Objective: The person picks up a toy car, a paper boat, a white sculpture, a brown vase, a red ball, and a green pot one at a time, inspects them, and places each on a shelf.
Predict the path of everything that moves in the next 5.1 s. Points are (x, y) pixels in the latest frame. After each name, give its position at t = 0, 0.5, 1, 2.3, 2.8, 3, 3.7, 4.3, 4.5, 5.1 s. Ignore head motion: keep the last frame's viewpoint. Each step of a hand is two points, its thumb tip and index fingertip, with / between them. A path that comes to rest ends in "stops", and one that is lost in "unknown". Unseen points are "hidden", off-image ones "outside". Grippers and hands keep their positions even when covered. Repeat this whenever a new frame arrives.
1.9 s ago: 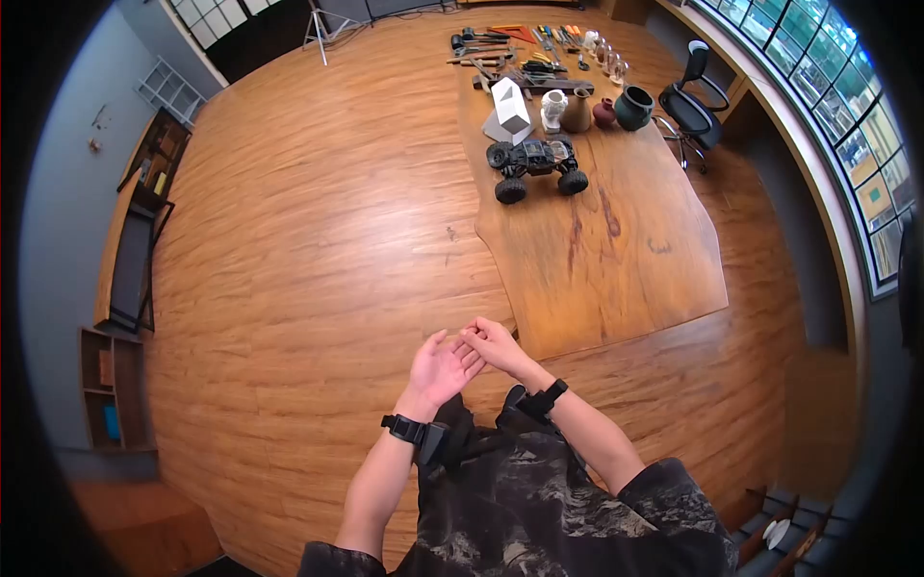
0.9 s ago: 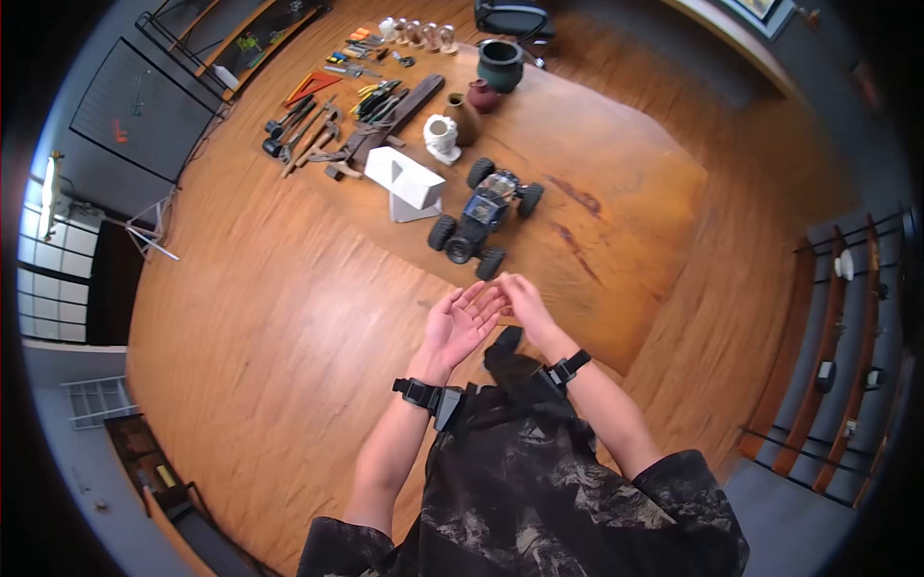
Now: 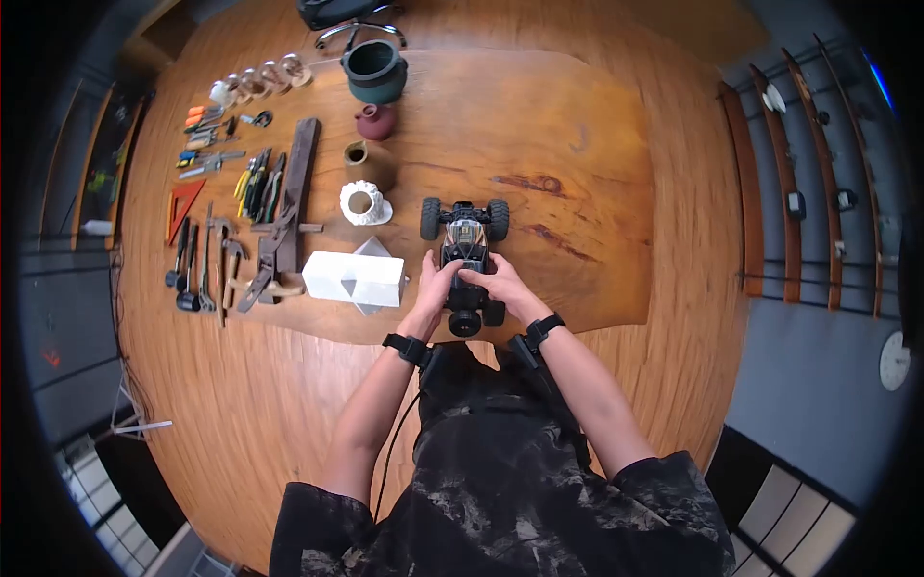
black and blue toy car: (465, 260) (526, 294) (659, 383) (705, 402) (707, 396) (712, 401) (706, 397) (714, 380) (713, 372) (730, 368)
left hand: (460, 259)/(434, 250) (530, 318)/(525, 299) (659, 429)/(659, 394) (726, 415)/(724, 405) (721, 415)/(717, 399) (726, 420)/(724, 405) (724, 415)/(721, 403) (715, 405)/(712, 388) (714, 399)/(707, 378) (737, 385)/(733, 371)
right hand: (462, 270)/(475, 256) (533, 325)/(546, 300) (661, 434)/(670, 407) (698, 449)/(695, 438) (710, 446)/(711, 431) (713, 445)/(717, 431) (705, 445)/(698, 432) (701, 416)/(732, 417) (707, 403)/(735, 399) (732, 385)/(748, 378)

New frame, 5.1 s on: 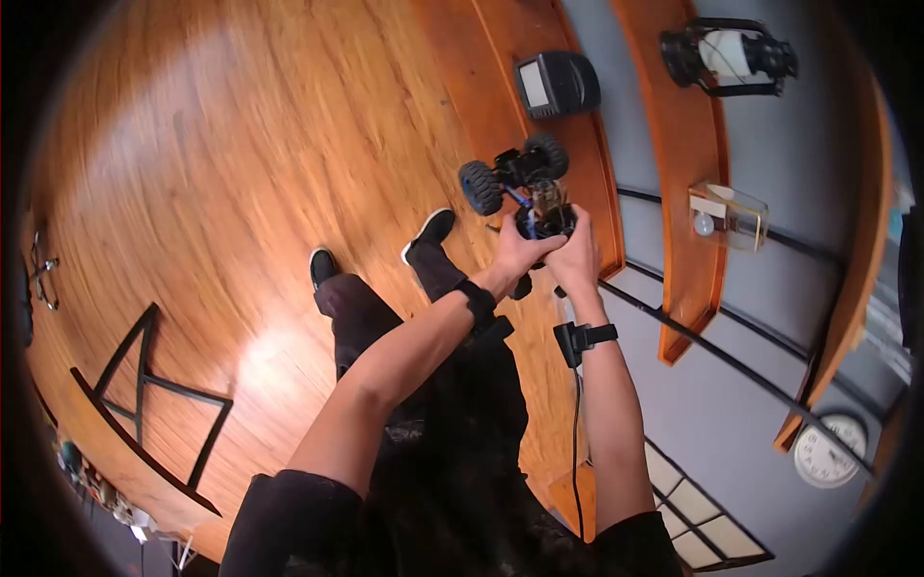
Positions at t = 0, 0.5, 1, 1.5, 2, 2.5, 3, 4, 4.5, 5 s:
black and blue toy car: (536, 201) (576, 204) (584, 203) (583, 207) (583, 207) (570, 212) stops
left hand: (559, 229)/(537, 208) (571, 219)/(570, 212) (580, 207)/(571, 206) (581, 219)/(568, 212) (573, 217)/(563, 215) (556, 219)/(556, 220) (462, 251)/(474, 259) (331, 529)/(361, 523) outside/(392, 576) outside
right hand: (549, 233)/(574, 201) (572, 219)/(599, 196) (579, 219)/(603, 203) (578, 222)/(602, 205) (576, 223)/(605, 199) (562, 216)/(581, 200) (468, 258)/(467, 253) (371, 541)/(371, 529) outside outside

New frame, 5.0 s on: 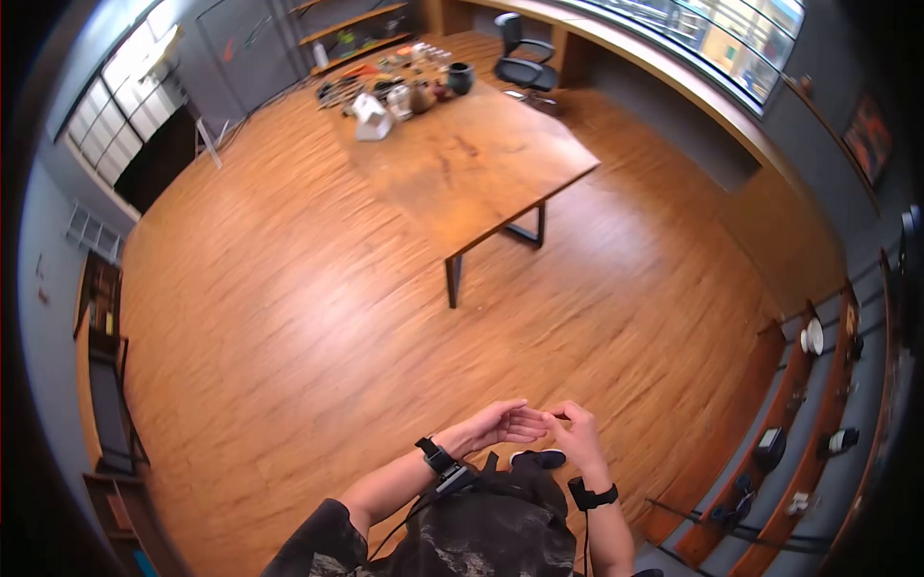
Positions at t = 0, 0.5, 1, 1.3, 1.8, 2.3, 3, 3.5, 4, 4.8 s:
left hand: (525, 401)/(541, 420) (358, 378)/(384, 387) (325, 288)/(349, 295) (327, 234)/(349, 241) (325, 194)/(342, 199) (306, 154)/(312, 155) (333, 110)/(337, 112) (372, 91)/(375, 95) (377, 101)/(379, 104) (372, 103)/(374, 107)
right hand: (547, 414)/(551, 414) (381, 384)/(388, 386) (348, 286)/(355, 291) (347, 231)/(351, 235) (338, 191)/(342, 194) (308, 149)/(312, 151) (357, 95)/(359, 99) (385, 100)/(390, 112) (387, 111)/(390, 116) (384, 112)/(385, 121)

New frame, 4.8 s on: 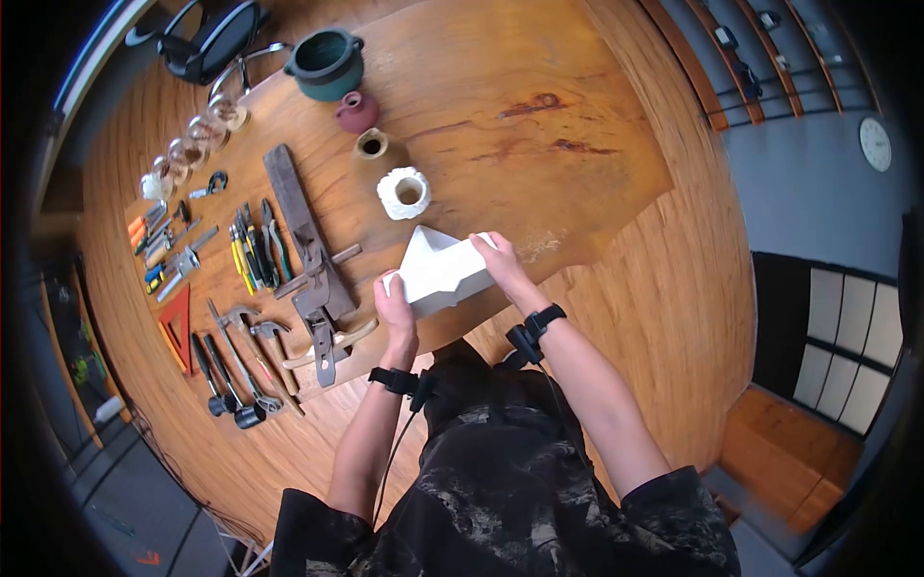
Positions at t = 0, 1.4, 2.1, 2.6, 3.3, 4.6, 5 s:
white geometric sculpture (paper boat shape): (440, 271) (697, 382) (741, 286) (766, 198) (755, 108) outside outside
left hand: (393, 276)/(396, 272) (730, 367)/(718, 362) (765, 291)/(764, 268) (788, 206)/(782, 186) (775, 112)/(767, 96) outside outside
right hand: (473, 236)/(475, 240) (734, 400)/(714, 397) (763, 305)/(753, 300) (786, 211)/(777, 205) (775, 118)/(766, 116) outside outside

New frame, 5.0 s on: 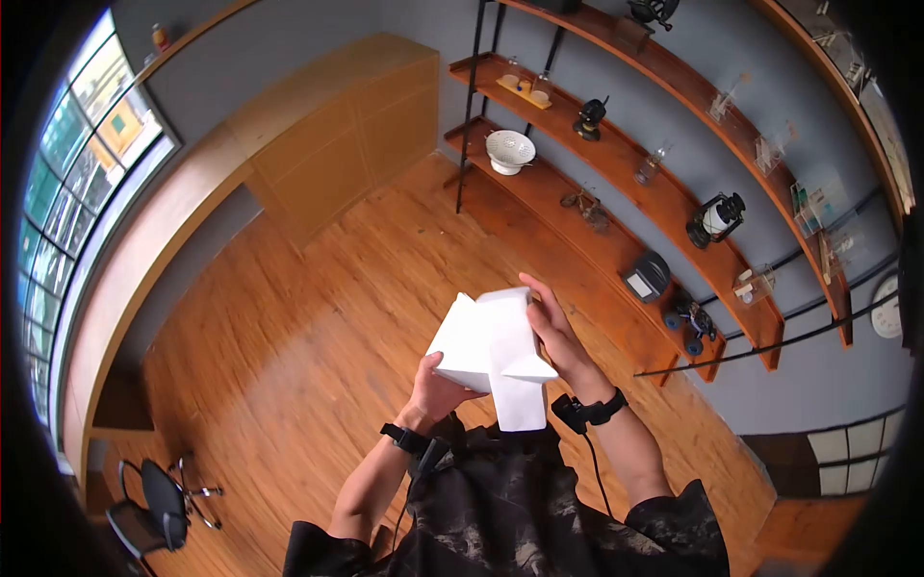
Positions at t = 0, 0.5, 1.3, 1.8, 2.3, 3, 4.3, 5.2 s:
white geometric sculpture (paper boat shape): (498, 353) (492, 246) (497, 162) (469, 177) (494, 191) (502, 221) (504, 209) (503, 211)
left hand: (439, 353)/(474, 334) (442, 221)/(478, 230) (464, 143)/(467, 151) (476, 154)/(477, 167) (490, 164)/(490, 169) (494, 200)/(494, 207) (495, 192)/(496, 194) (493, 191)/(494, 194)
right hand: (526, 310)/(522, 280) (510, 266)/(527, 234) (511, 154)/(519, 156) (474, 168)/(491, 169) (526, 190)/(526, 193) (519, 220)/(524, 226) (517, 209)/(521, 213) (518, 210)/(523, 217)

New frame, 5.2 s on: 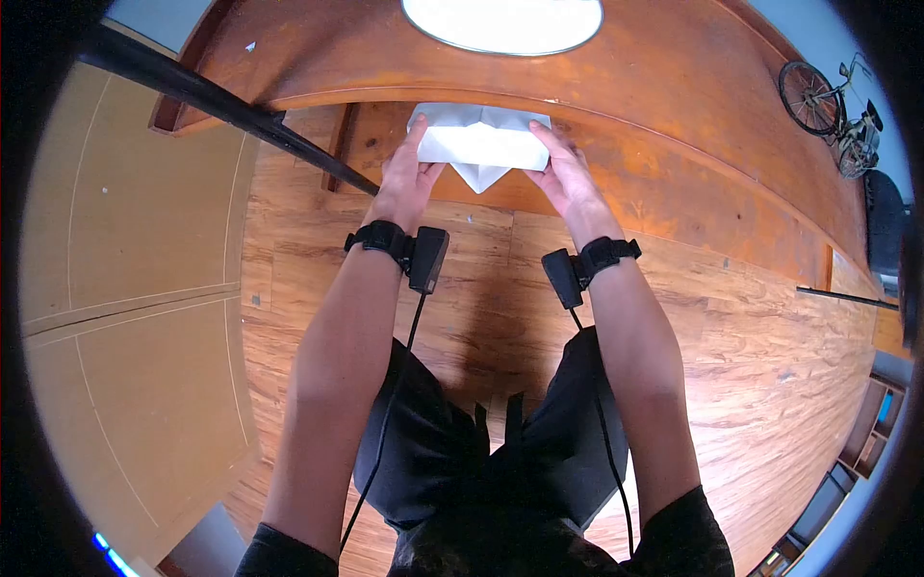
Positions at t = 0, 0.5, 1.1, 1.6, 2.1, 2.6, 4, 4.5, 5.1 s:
white geometric sculpture (paper boat shape): (479, 143) (480, 143) (481, 143) (478, 142) (477, 112) (477, 112) hidden hidden hidden
left hand: (419, 118)/(426, 120) (424, 110)/(427, 120) (419, 107)/(421, 120) (419, 111)/(422, 120) (452, 124)/(454, 138) (579, 243)/(574, 267) unknown
right hand: (533, 127)/(544, 128) (537, 119)/(530, 123) (546, 122)/(535, 127) (545, 121)/(535, 127) (555, 121)/(556, 141) (606, 272)/(594, 278) unknown

